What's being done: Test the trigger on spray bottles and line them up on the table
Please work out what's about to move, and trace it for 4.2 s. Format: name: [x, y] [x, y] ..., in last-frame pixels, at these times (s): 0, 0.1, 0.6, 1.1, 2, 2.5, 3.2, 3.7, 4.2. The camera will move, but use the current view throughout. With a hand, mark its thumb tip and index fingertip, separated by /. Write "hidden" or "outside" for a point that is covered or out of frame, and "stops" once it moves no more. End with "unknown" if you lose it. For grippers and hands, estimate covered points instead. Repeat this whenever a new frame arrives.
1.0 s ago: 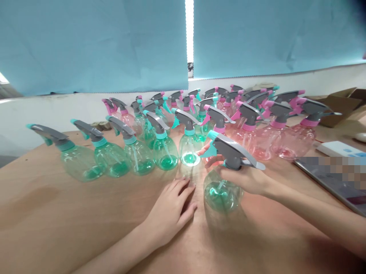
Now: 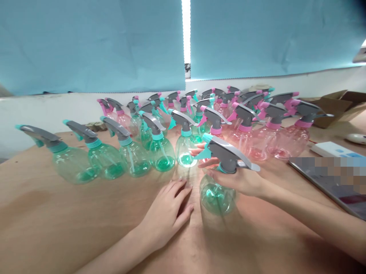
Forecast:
green spray bottle: [220, 183] [220, 183] [220, 183] [220, 183] [222, 183] [223, 181] [214, 183] [124, 220] outside
left hand: [192, 205]/[194, 189] [191, 205]/[193, 190] [191, 205]/[193, 189] [191, 205]/[193, 190] [191, 206]/[194, 190] [190, 206]/[194, 189] [190, 210]/[193, 184] [147, 240]/[136, 196] [23, 236]/[15, 214]
right hand: [206, 171]/[191, 148] [205, 171]/[191, 148] [206, 172]/[195, 155] [209, 169]/[213, 165] [219, 175]/[215, 173] [217, 173]/[202, 166] [203, 171]/[185, 149] [102, 210]/[95, 186] [5, 227]/[51, 180]

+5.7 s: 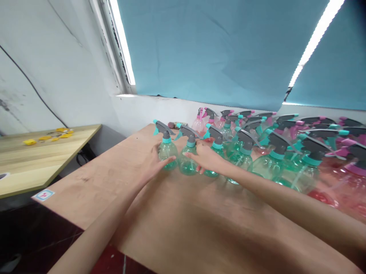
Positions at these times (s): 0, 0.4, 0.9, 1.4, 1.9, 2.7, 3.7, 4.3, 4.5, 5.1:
green spray bottle: [189, 155] [188, 171] [252, 213] outside outside outside outside outside outside outside
left hand: [175, 156]/[162, 143] [173, 169]/[158, 149] [265, 244]/[246, 193] outside outside/[348, 216] [326, 242]/[319, 213] [327, 241]/[320, 214] [326, 242]/[321, 215] [327, 242]/[320, 215] [325, 242]/[316, 214]
right hand: [184, 152]/[193, 142] [183, 169]/[191, 157] [255, 228]/[248, 197] outside/[360, 203] outside outside outside/[354, 170] outside/[358, 179] outside/[352, 172] outside

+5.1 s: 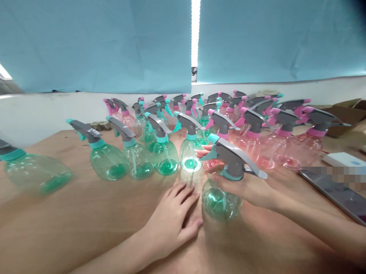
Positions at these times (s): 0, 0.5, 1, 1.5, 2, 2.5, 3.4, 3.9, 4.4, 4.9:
green spray bottle: [225, 189] [226, 189] [226, 189] [228, 189] [227, 190] [228, 189] [228, 194] [228, 194] [231, 194] [231, 194]
right hand: [212, 174]/[206, 171] [214, 176]/[210, 177] [219, 179]/[210, 170] [217, 180]/[208, 171] [213, 178]/[207, 171] [210, 182]/[205, 177] [211, 184]/[210, 184] [213, 184]/[201, 166] [217, 184]/[205, 171] [218, 184]/[209, 176]

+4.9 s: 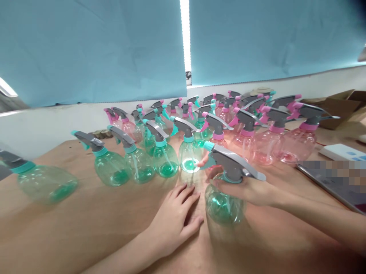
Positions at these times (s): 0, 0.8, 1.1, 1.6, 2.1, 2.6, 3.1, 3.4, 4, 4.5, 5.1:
right hand: [214, 182]/[206, 176] [208, 184]/[195, 163] [207, 183]/[193, 171] [208, 183]/[196, 175] [208, 183]/[200, 178] [213, 180]/[207, 177] [214, 178]/[207, 174] [214, 181]/[202, 166] [211, 178]/[209, 176] [210, 177]/[208, 174] [210, 178]/[203, 176]

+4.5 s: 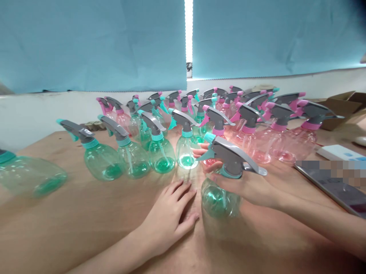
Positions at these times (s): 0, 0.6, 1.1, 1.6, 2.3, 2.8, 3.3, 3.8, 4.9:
green spray bottle: [223, 186] [223, 187] [225, 187] [225, 186] [224, 186] [216, 189] [137, 218] [46, 209] [68, 172]
green spray bottle: [100, 156] [100, 156] [100, 156] [100, 156] [100, 156] [100, 156] [100, 156] [100, 156] [102, 167]
left hand: [197, 215]/[197, 191] [197, 215]/[198, 190] [197, 215]/[197, 191] [197, 215]/[198, 190] [197, 215]/[197, 191] [197, 217]/[197, 188] [146, 244]/[136, 200] [56, 221]/[41, 201] [71, 180]/[57, 167]
right hand: [208, 175]/[206, 172] [208, 176]/[201, 173] [214, 178]/[205, 177] [217, 175]/[209, 174] [210, 174]/[195, 162] [202, 176]/[189, 156] [119, 201]/[110, 186] [41, 204]/[76, 167] [84, 172]/[102, 156]

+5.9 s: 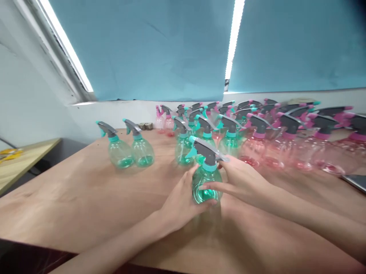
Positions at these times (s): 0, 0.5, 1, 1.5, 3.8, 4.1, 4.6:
green spray bottle: [207, 177] [263, 179] [264, 170] [268, 164] hidden [269, 166] [268, 167]
left hand: [215, 203]/[203, 164] [273, 208]/[258, 164] [254, 195]/[246, 165] [241, 196]/[237, 174] [238, 193]/[237, 177] stops
right hand: [202, 184]/[206, 169] [256, 166]/[250, 150] [259, 157]/[248, 140] [261, 156]/[247, 144] unknown

